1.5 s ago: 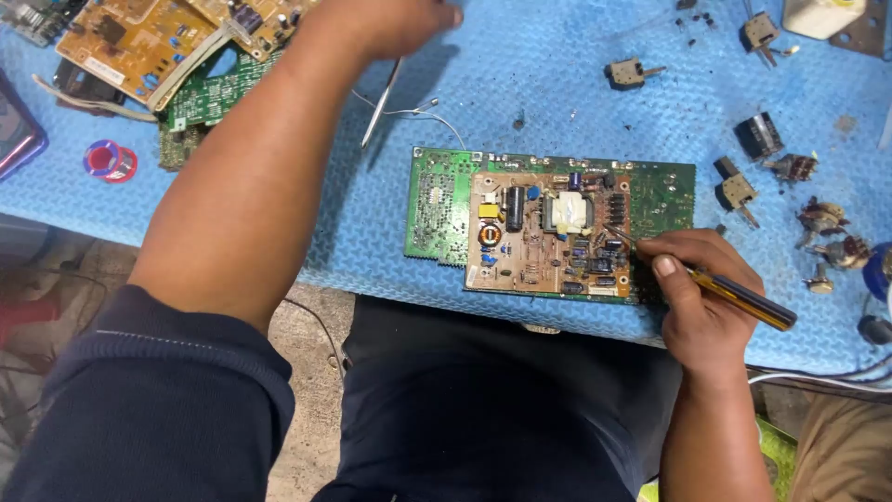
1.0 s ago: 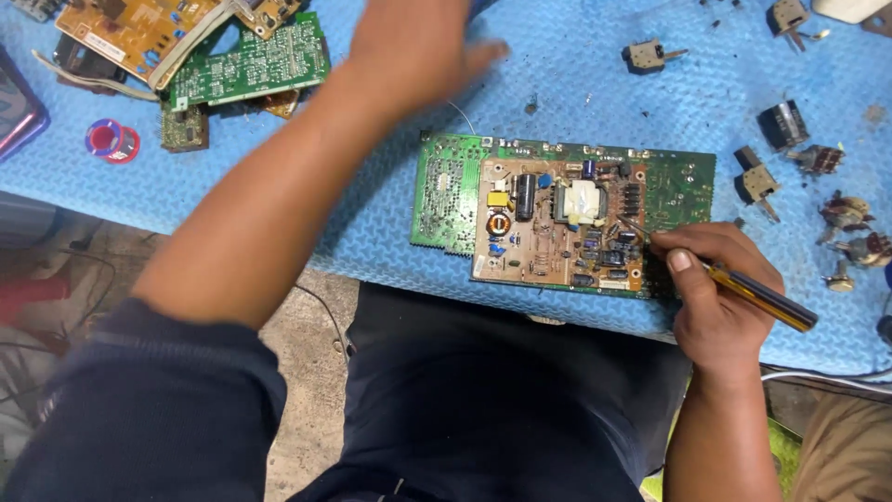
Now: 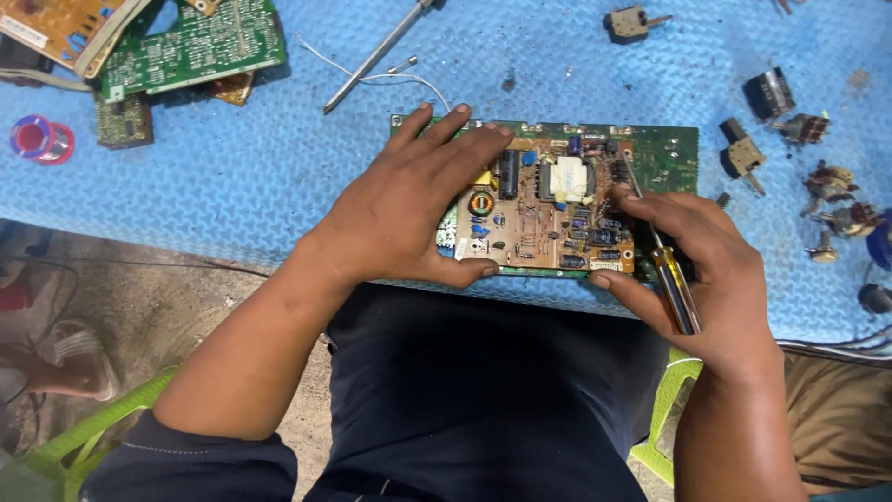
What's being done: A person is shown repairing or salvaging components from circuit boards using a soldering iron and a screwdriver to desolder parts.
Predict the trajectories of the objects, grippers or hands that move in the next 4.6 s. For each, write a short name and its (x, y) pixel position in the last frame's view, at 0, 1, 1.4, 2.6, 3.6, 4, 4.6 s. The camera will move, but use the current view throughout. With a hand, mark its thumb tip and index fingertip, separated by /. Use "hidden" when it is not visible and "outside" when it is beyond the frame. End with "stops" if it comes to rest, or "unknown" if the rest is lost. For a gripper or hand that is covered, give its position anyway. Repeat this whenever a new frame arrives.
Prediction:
small yellow and black screwdriver: (661, 251) (720, 183) (704, 182) (720, 167) (798, 187) (717, 216) (708, 211)
brown circuit board with green underside and white transformer: (546, 204) (570, 186) (562, 185) (562, 184) (536, 168) stops
left hand: (488, 272)/(509, 137) (508, 160)/(512, 134) (502, 160)/(508, 111) (503, 152)/(507, 95) (599, 215)/(605, 190) (612, 214)/(604, 206) (604, 210)/(599, 205)
right hand: (599, 278)/(631, 202) (674, 164)/(679, 147) (660, 173)/(671, 136) (646, 166)/(681, 134) (748, 192)/(769, 216) (703, 232)/(719, 232) outside

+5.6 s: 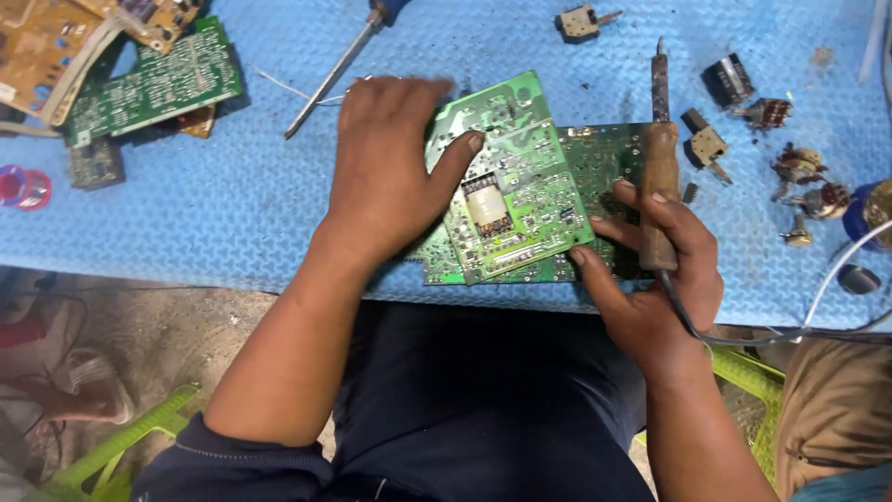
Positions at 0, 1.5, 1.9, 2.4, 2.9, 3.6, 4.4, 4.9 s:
wooden-handled soldering iron: (661, 153) (694, 301) (683, 295) (686, 290) (685, 286) (691, 291) (685, 292) (682, 292)
left hand: (478, 134)/(454, 78) (551, 246)/(551, 236) stops
right hand: (577, 256)/(650, 211) (760, 345)/(738, 300) (748, 335)/(728, 293) (744, 331)/(725, 284) (746, 328)/(727, 282) (762, 320)/(728, 280) (757, 322)/(722, 283) (749, 323)/(718, 282)

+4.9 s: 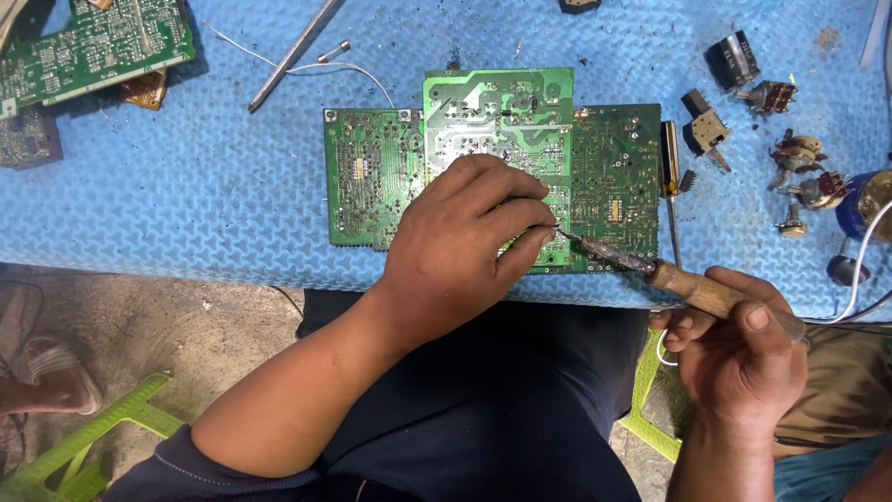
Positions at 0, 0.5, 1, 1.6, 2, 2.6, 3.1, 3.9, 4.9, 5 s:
wooden-handled soldering iron: (679, 282) (679, 282) (677, 282) (676, 281) (675, 283) (675, 283) (674, 283) (705, 285) (697, 286) (705, 284)
left hand: (551, 229)/(548, 224) (551, 228)/(548, 222) (553, 227)/(549, 223) (553, 227)/(548, 223) (553, 227)/(549, 222) (542, 226)/(548, 222) (545, 224)/(548, 223) (608, 275)/(659, 237) (614, 323)/(650, 236) (628, 331)/(651, 249)
right hand: (748, 314)/(716, 271) (749, 307)/(708, 274) (752, 305)/(714, 277) (748, 304)/(712, 278) (735, 315)/(718, 279) (736, 311)/(715, 279) (740, 306)/(716, 281) (767, 349)/(763, 290) (765, 355)/(758, 290) (772, 359)/(766, 291)

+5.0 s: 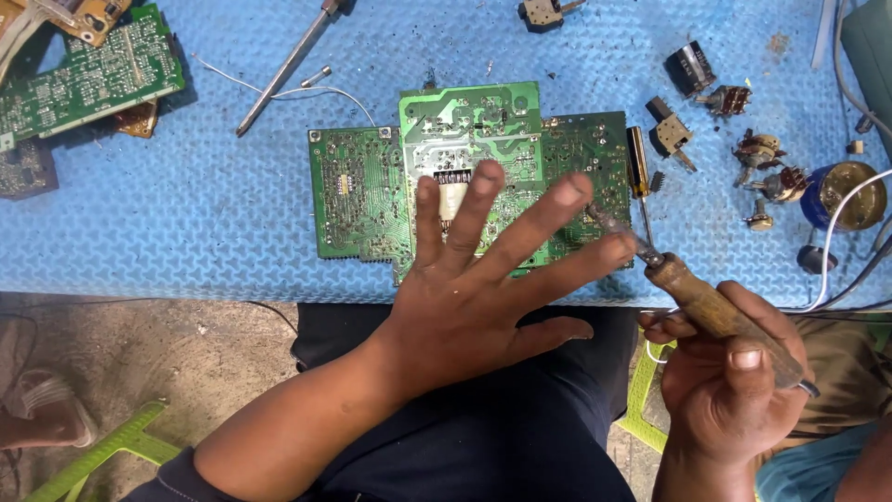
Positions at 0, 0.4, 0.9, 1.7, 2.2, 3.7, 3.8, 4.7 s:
wooden-handled soldering iron: (677, 280) (659, 290) (749, 272) (659, 303) (660, 298) (606, 164) (606, 168) (796, 152)
left hand: (604, 328)/(615, 248) (608, 327)/(625, 245) (535, 346)/(547, 354) (526, 233)/(522, 227) (528, 238)/(523, 215) (532, 228)/(512, 211) (532, 226)/(515, 212) (522, 270)/(523, 215)
right hand: (742, 348)/(735, 284) (721, 361)/(716, 296) (794, 362)/(816, 309) (703, 349)/(715, 311) (709, 349)/(714, 305) (554, 243)/(626, 198) (555, 245)/(625, 200) (769, 241)/(834, 174)

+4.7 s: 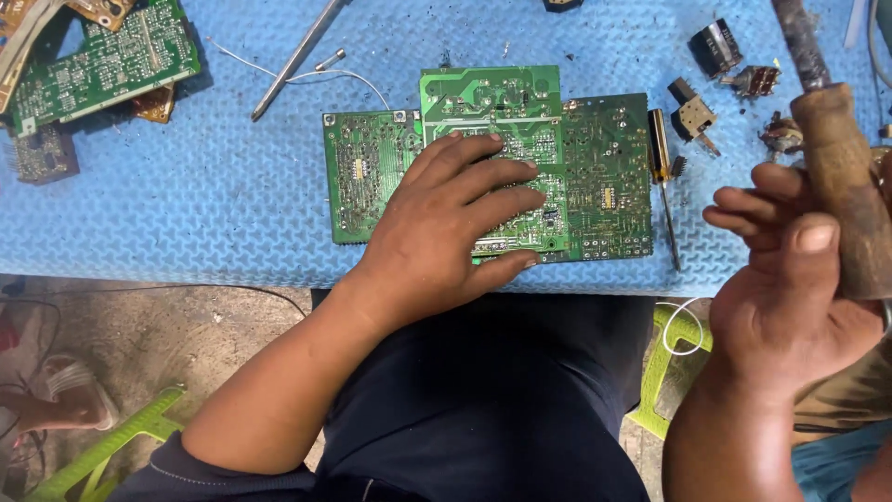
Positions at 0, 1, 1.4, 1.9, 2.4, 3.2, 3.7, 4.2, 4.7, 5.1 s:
brown circuit board with green underside and white transformer: (492, 159) (498, 162) (499, 167) (498, 169) (507, 166) (500, 167) (484, 173) (487, 167) (501, 119) (502, 118)
wooden-handled soldering iron: (829, 132) (632, 147) (646, 138) (628, 148) (621, 148) (622, 149) (621, 152) (655, 149) stops
left hand: (537, 256)/(539, 200) (535, 260)/(540, 221) (530, 254)/(538, 194) (531, 257)/(517, 205) (542, 261)/(513, 147) (545, 262)/(504, 147) (497, 253)/(513, 162) (507, 242)/(492, 185) (437, 107)/(469, 79) (440, 112)/(476, 91)
right hand: (798, 226)/(869, 156) (554, 263)/(642, 185) (554, 262)/(648, 187) (551, 263)/(638, 187) (551, 259)/(637, 186) (552, 256)/(638, 187) (560, 254)/(641, 189) (584, 258)/(674, 189) stops

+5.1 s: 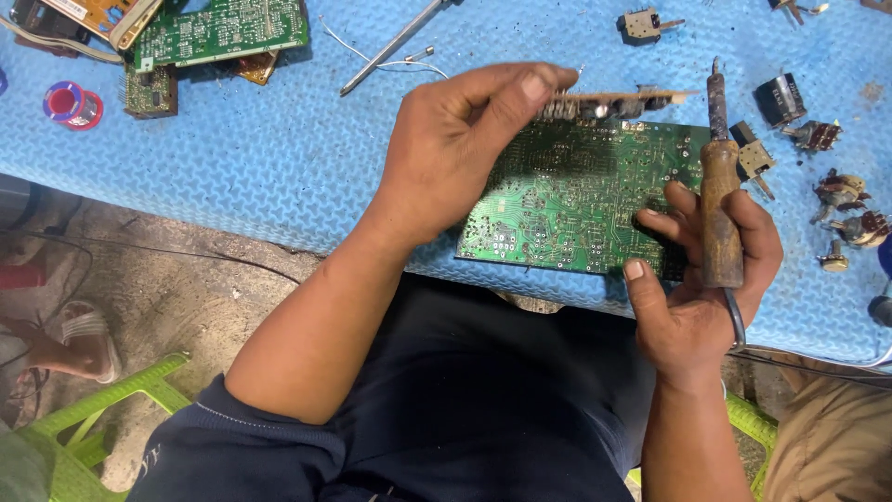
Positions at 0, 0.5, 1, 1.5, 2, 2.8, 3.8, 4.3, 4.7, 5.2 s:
brown circuit board with green underside and white transformer: (596, 102) (559, 153) (554, 155) (553, 155) (557, 153) (564, 4) (572, 28) (569, 32) (568, 40) (575, 42)
left hand: (542, 87)/(569, 81) (550, 256)/(559, 171) (537, 252)/(550, 179) (539, 249)/(550, 199) (547, 247)/(557, 200) outside (427, 17)/(449, 11) (428, 25)/(456, 25) (431, 34)/(472, 26) (431, 30)/(463, 22)

